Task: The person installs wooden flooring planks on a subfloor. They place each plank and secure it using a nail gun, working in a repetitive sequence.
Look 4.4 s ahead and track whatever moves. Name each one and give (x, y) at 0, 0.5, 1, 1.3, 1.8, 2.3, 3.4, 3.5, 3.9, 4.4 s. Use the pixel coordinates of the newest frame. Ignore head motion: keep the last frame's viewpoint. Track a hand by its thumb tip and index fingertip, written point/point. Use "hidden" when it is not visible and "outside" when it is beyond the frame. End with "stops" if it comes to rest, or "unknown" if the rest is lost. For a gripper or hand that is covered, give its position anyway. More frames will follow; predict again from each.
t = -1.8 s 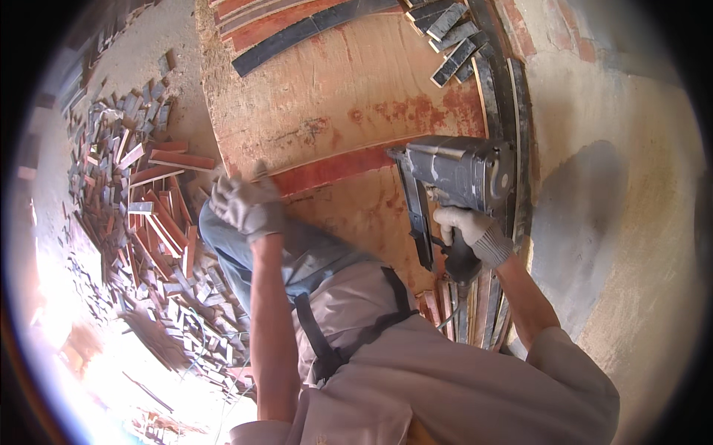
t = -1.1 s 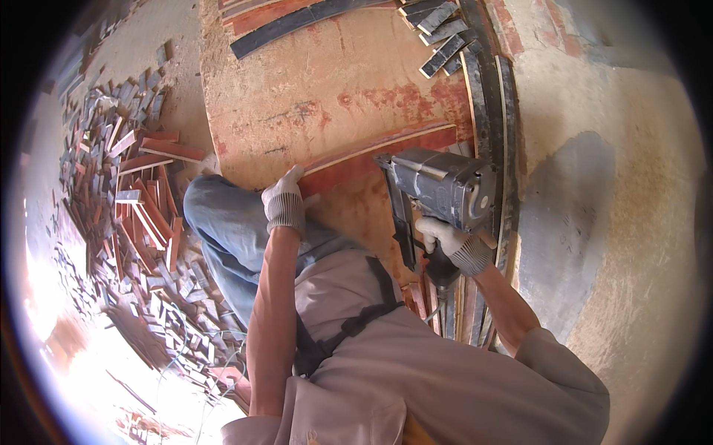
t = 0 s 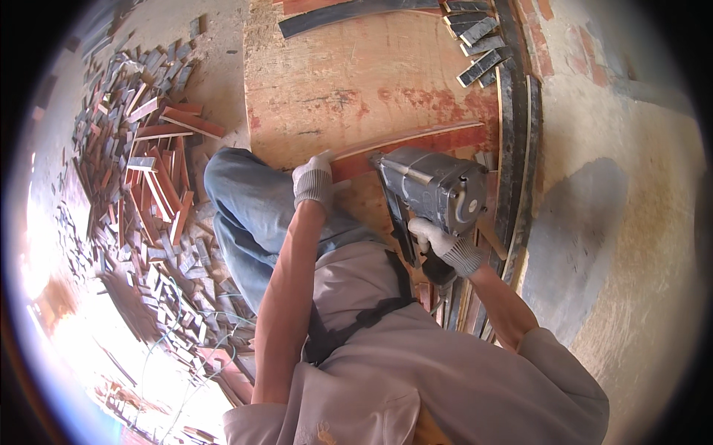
dark gray nail gun: (429, 195) (418, 198) (411, 208) (366, 208) (374, 195) stops
red double-layer plank: (401, 145) (405, 143) (372, 142) (195, 133) (183, 124) stops
black-faced plank: (356, 9) (356, 9) (356, 9) (356, 9) (356, 9) (356, 9) (347, 63) (345, 74) (332, 88) (345, 124)
orange-red plank: outside outside outside outside outside outside (351, 37) (349, 49) (336, 78) (348, 120)
left hand: (352, 173)/(332, 153) (347, 170)/(333, 156) (292, 144)/(292, 148) (140, 206)/(157, 196) (265, 169)/(252, 165) (262, 168)/(253, 167) (264, 164)/(252, 162) (264, 164)/(253, 162) (268, 165)/(254, 163) (285, 120)/(267, 113)
right hand: (409, 225)/(413, 235) (399, 230)/(402, 232) (400, 249)/(409, 216) (383, 223)/(389, 212) (379, 22)/outside (386, 33)/outside (386, 90)/(404, 61) (384, 104)/(404, 79) (383, 126)/(383, 92) (415, 126)/(413, 103)

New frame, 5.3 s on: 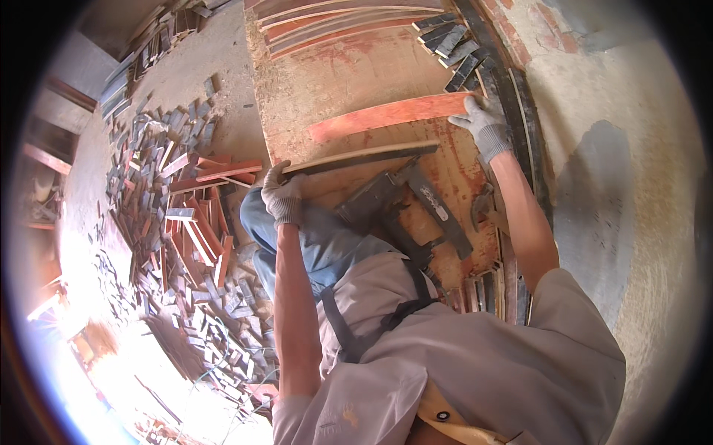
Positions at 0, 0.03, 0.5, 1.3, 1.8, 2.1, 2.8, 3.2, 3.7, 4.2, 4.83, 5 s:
black-faced plank: (359, 158) (361, 157) (377, 152) (358, 146) (355, 138) (357, 137) (359, 135) (357, 136) (356, 130) (371, 123) (378, 123) (379, 123)
orange-red plank: (390, 113) (395, 113) (385, 162) (358, 159) (355, 157) (356, 156) (359, 153) (357, 154) (356, 154) (365, 146) stops
left hand: (301, 174)/(290, 161) (301, 173)/(289, 161) (290, 169)/(282, 164) (285, 173)/(277, 171) (282, 179)/(273, 175) (281, 179)/(273, 176) (279, 181)/(274, 179) (280, 181)/(274, 180) (284, 177)/(271, 169) (374, 169)/(362, 142) (370, 146)/(364, 145) (370, 146)/(364, 147)
right hand: (466, 98)/(462, 97) (472, 101)/(467, 100) (462, 153)/(457, 154) (434, 142)/(433, 140) (431, 143)/(433, 139) (432, 146)/(432, 141) (430, 140)/(432, 134) (430, 140)/(431, 137) (429, 139)/(430, 139) (429, 139)/(430, 141) (419, 184)/(437, 163) (380, 245)/(407, 204)

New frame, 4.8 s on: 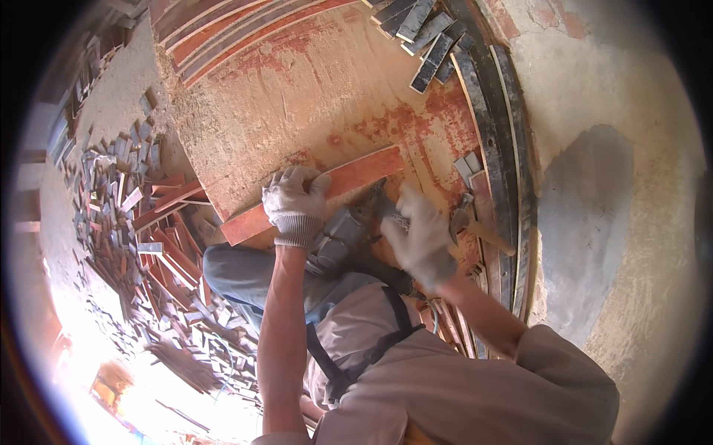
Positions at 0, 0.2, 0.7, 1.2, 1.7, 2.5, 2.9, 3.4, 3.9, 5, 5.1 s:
dark gray nail gun: (350, 238) (350, 238) (451, 227) (463, 183) (461, 182) (420, 192) (429, 193) (444, 224) (435, 224) (394, 234) (396, 233)
black-faced plank: (328, 171) (329, 171) (328, 170) (330, 170) (326, 171) (327, 171) (307, 177) (363, 172) (364, 165) stops
orange-red plank: (319, 188) (319, 188) (321, 188) (323, 187) (318, 190) (315, 193) (310, 192) (368, 187) (368, 180) (374, 173) (373, 174)
left hand: (324, 179)/(317, 179) (324, 179)/(317, 181) (325, 176)/(315, 179) (325, 177)/(317, 180) (325, 178)/(317, 181) (327, 177)/(318, 178) (235, 203)/(222, 218) (296, 215)/(300, 214) (312, 219)/(300, 208) (309, 211)/(308, 212) (302, 211)/(312, 212)
right hand: (388, 219)/(408, 188) (355, 275)/(377, 227) (435, 261)/(435, 249) (451, 221)/(456, 237) (449, 224)/(453, 239) (419, 226)/(412, 224) (420, 223)/(422, 239) (433, 255)/(437, 266) (425, 252)/(424, 262) (387, 272)/(397, 277) (390, 271)/(400, 275)

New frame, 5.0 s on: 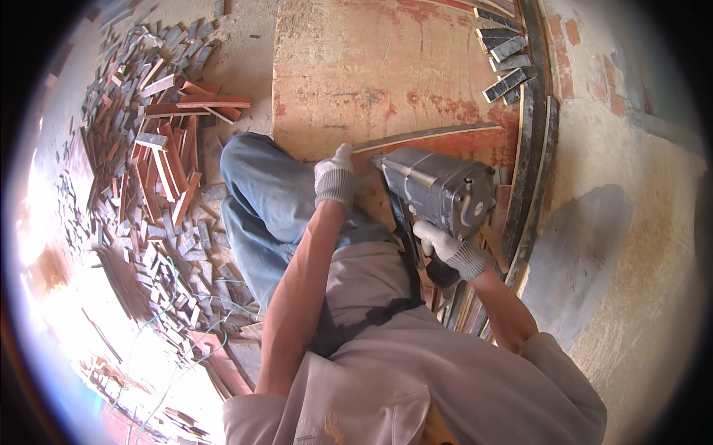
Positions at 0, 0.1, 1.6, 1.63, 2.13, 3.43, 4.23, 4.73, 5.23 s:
dark gray nail gun: (435, 195) (436, 194) (424, 174) (425, 174) (430, 179) (473, 157) stops
bunch of short black wood pieces: (504, 53) (504, 53) (504, 53) (504, 53) (504, 53) (497, 65) (499, 67) (498, 74) (491, 68)
left hand: (353, 150)/(346, 155) (349, 146)/(352, 155) (226, 225)/(235, 231) (232, 225)/(240, 234) (241, 198)/(244, 208) (198, 137)/(200, 136) outside/(343, 9) outside (493, 58)/(482, 47)
right hand: (415, 227)/(420, 237) (418, 227)/(423, 236) (408, 195)/(442, 179) (408, 193)/(444, 178) (408, 192)/(453, 183) (473, 50)/(470, 36) outside/(487, 15) (523, 66)/(546, 79) (496, 76)/(525, 87)

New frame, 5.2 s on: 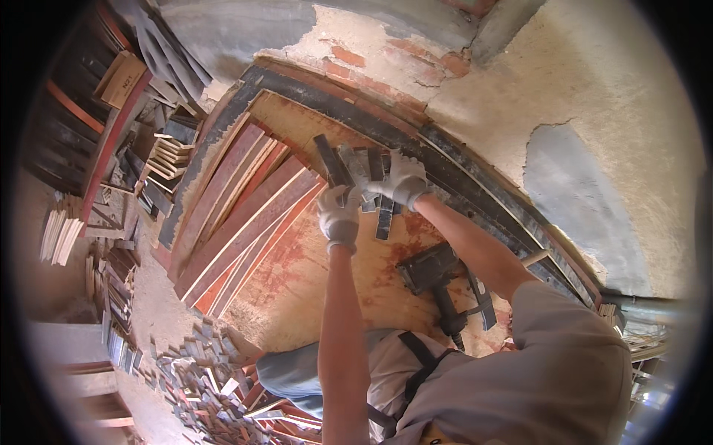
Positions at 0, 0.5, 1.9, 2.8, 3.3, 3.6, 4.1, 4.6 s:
long reddish-brown plank: (247, 230) (247, 230) (247, 230) (316, 280) (326, 292) (334, 292) (333, 288) (330, 282)
long dark brown plank: (237, 220) (237, 220) (237, 220) (311, 275) (317, 285) (315, 278) (323, 270) (325, 276)
bunch of short black wood pieces: (365, 176) (353, 168) (322, 152) stops
left hand: (357, 191)/(341, 189) (355, 182)/(347, 181) (244, 321)/(234, 318) (257, 334)/(246, 341) (257, 340)/(255, 345) (264, 344)/(253, 338) (260, 341)/(250, 333) (256, 344)/(253, 339)
right hand: (375, 187)/(396, 152) (357, 160)/(364, 149) (313, 177)/(294, 141) (365, 223)/(363, 199) (390, 213)/(387, 207) (412, 204)/(408, 200) (416, 198)/(414, 198) (402, 205)/(401, 202)

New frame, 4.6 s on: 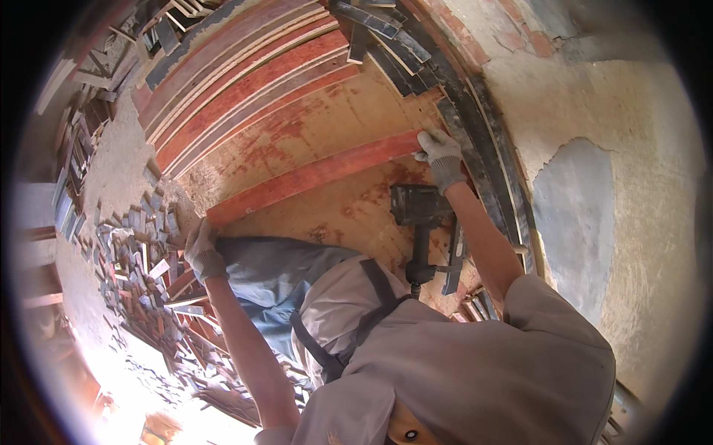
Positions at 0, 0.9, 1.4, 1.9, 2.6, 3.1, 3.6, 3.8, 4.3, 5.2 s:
dark gray nail gun: (422, 216) (422, 216) (422, 216) (422, 216) (422, 216) (422, 216) (422, 216) (426, 222) (472, 195) (439, 167)
long reddish-brown plank: (315, 175) (314, 184) (313, 187) (313, 187) (307, 187) (313, 184) (310, 182) (309, 185) (307, 185) (301, 189)
long dark brown plank: (313, 166) (311, 173) (311, 175) (309, 176) (304, 175) (311, 172) (309, 169) (308, 173) (305, 173) (298, 177)
left hand: (204, 221)/(202, 216) (205, 224)/(202, 221) (206, 228)/(203, 227) (208, 225)/(205, 228) (202, 231)/(193, 227) (330, 172)/(320, 164) stops
right hand: (422, 132)/(420, 129) (416, 143)/(414, 139) (417, 144)/(416, 143) (420, 144)/(422, 144) (403, 143)/(407, 144) (401, 145)/(403, 147) (421, 230)/(455, 202) (407, 242)/(448, 224) (457, 227)/(463, 236) (436, 204)/(448, 217)

